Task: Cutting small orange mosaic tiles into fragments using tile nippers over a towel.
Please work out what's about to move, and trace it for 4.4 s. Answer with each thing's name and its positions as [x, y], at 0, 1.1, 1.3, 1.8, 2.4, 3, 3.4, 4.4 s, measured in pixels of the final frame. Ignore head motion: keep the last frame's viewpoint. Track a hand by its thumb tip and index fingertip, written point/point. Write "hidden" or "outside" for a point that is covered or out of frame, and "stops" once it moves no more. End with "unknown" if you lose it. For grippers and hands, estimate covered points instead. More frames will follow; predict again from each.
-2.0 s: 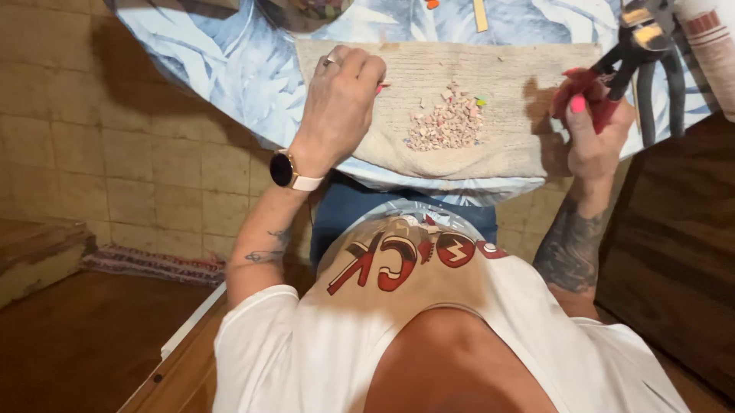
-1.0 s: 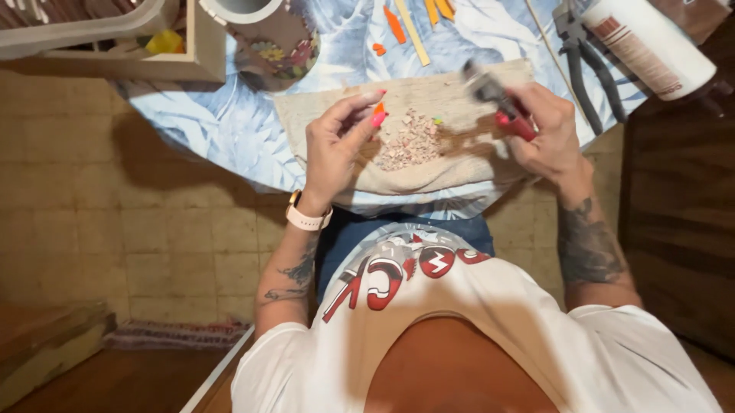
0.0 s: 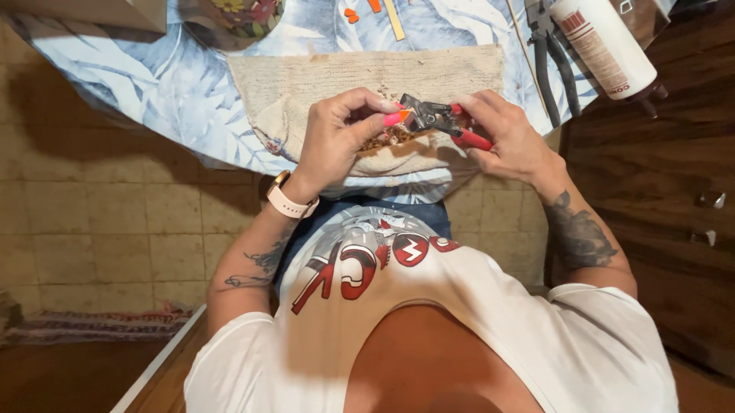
red-handled tile nippers: [442, 119] [444, 124] [444, 125] [446, 123] [464, 116] [465, 113] [453, 106] [442, 103]
small orange tile piece: [405, 116] [410, 120] [411, 120] [410, 118] [407, 109] [399, 101] [371, 90] [387, 99]
left hand: [398, 116]/[395, 105] [391, 119]/[399, 136] [393, 118]/[400, 135] [394, 115]/[399, 134] [397, 113]/[404, 127] [394, 102]/[402, 91] [372, 93]/[367, 92] [392, 101]/[387, 110]
right hand: [467, 146]/[456, 106] [464, 154]/[452, 118] [462, 156]/[454, 123] [466, 151]/[458, 125] [478, 145]/[481, 118] [489, 146]/[481, 112] [485, 142]/[484, 111] [473, 129]/[466, 108]

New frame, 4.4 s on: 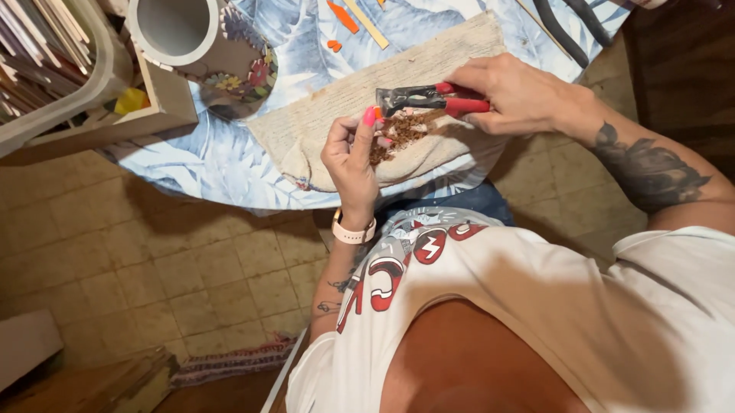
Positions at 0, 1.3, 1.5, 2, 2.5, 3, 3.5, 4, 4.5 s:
red-handled tile nippers: [427, 99] [430, 101] [431, 100] [433, 82] [541, 48] [596, 48] [594, 45] [446, 104] [426, 110]
small orange tile piece: [378, 112] [382, 114] [383, 114] [378, 109] [343, 118] [311, 127] [282, 135] stops
small orange tile fragment: hidden hidden hidden hidden [489, 98] [458, 105] [418, 114] [367, 125] [351, 121]
left hand: [370, 118]/[369, 127] [374, 119]/[380, 118] [374, 119]/[378, 120] [370, 116]/[367, 128] [335, 115]/[328, 109] [477, 86]/[472, 82] [488, 62]/[469, 81] [365, 109]/[365, 133] [355, 111]/[363, 127]
right hand: [467, 112]/[454, 94] [475, 116]/[464, 100] [478, 116]/[465, 99] [468, 95]/[478, 88] [518, 67]/[517, 75] [561, 75]/[556, 84] [563, 80]/[554, 83] [478, 125]/[474, 111] [459, 136]/[441, 105]

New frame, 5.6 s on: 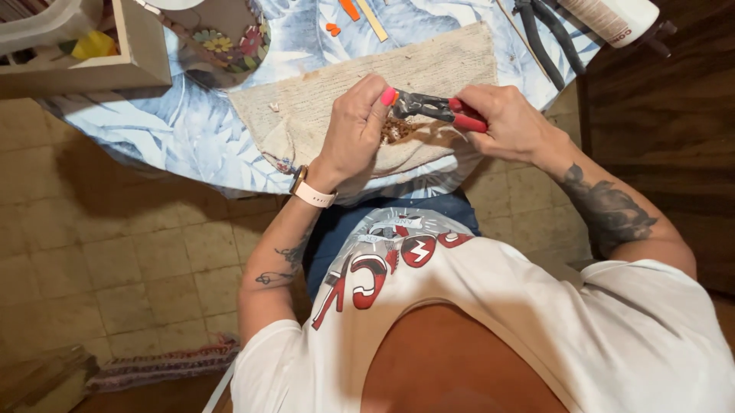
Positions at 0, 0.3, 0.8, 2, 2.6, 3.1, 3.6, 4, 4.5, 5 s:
red-handled tile nippers: [436, 108] [437, 110] [438, 108] [441, 113] [447, 113] [447, 119] [447, 116] [447, 118] stops
small orange tile fragment: [395, 98] [395, 100] [396, 102] [398, 110] [404, 109] [403, 117] [396, 119] [396, 121] [398, 122] hidden
left hand: [390, 91]/[377, 115] [388, 96]/[384, 118] [388, 92]/[388, 116] [394, 100]/[384, 119] [396, 99]/[395, 120] [400, 112]/[396, 122] [395, 111]/[395, 120] [396, 113]/[396, 123] [394, 117]/[400, 121] [393, 119]/[392, 125]
right hand: [467, 123]/[470, 118] [469, 140]/[456, 107] [470, 141]/[457, 107] [472, 138]/[459, 113] [477, 142]/[461, 109] [476, 146]/[460, 112] [474, 149]/[458, 113] stops

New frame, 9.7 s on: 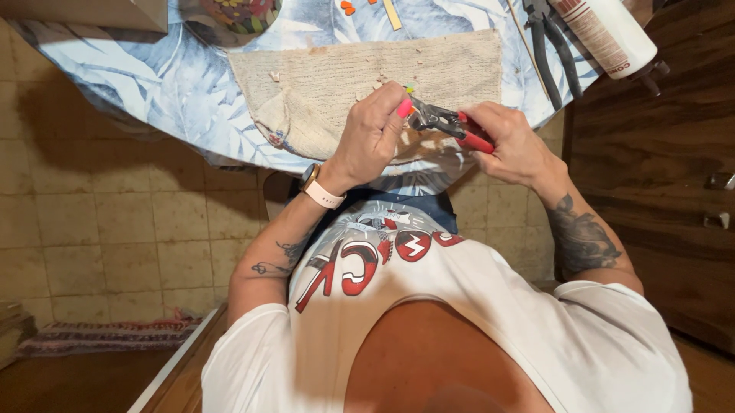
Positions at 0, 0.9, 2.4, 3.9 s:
left hand: [402, 101]/[407, 119] [405, 109]/[389, 119] [404, 108]/[406, 118] [406, 104]/[392, 123]
right hand: [472, 156]/[459, 121] [485, 149]/[462, 114] [477, 153]/[464, 119] [482, 146]/[478, 135]

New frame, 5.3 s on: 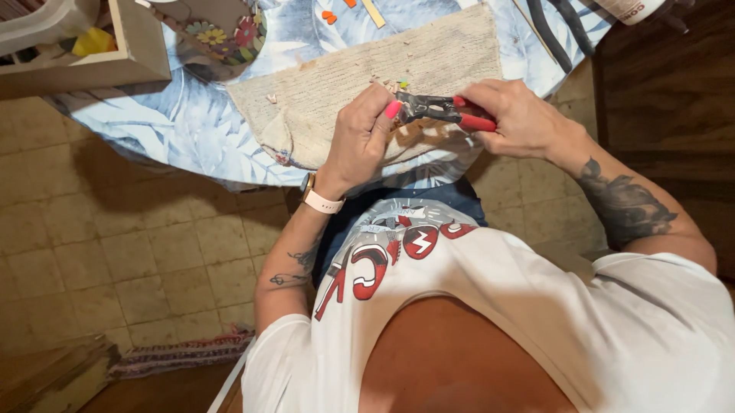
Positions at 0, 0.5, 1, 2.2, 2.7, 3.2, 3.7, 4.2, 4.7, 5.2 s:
red-handled tile nippers: [442, 109] [443, 108] [497, 33] [497, 27] [508, 21] [510, 25] [504, 32] [513, 38] [458, 85] [457, 87]
small orange tile piece: [272, 99] [272, 99] [272, 99] [272, 99] [272, 99] [284, 97] [300, 95] [319, 93] [410, 120] [412, 125]
left hand: [395, 104]/[391, 121] [389, 101]/[394, 114] [321, 53]/[306, 64] [342, 62]/[328, 24] [292, 93]/[286, 69] [280, 92]/[259, 118] [261, 92]/[258, 112] [313, 101]/[327, 92] [404, 122]/[410, 133] [400, 123]/[414, 145]
right hand: [482, 131]/[464, 109] [475, 132]/[461, 105] [484, 63]/[479, 43] [479, 47]/[477, 39] [487, 45]/[484, 40] [488, 52]/[484, 40] [489, 66]/[485, 48] [507, 73]/[514, 41] [414, 134]/[420, 102] [415, 129]/[426, 107]

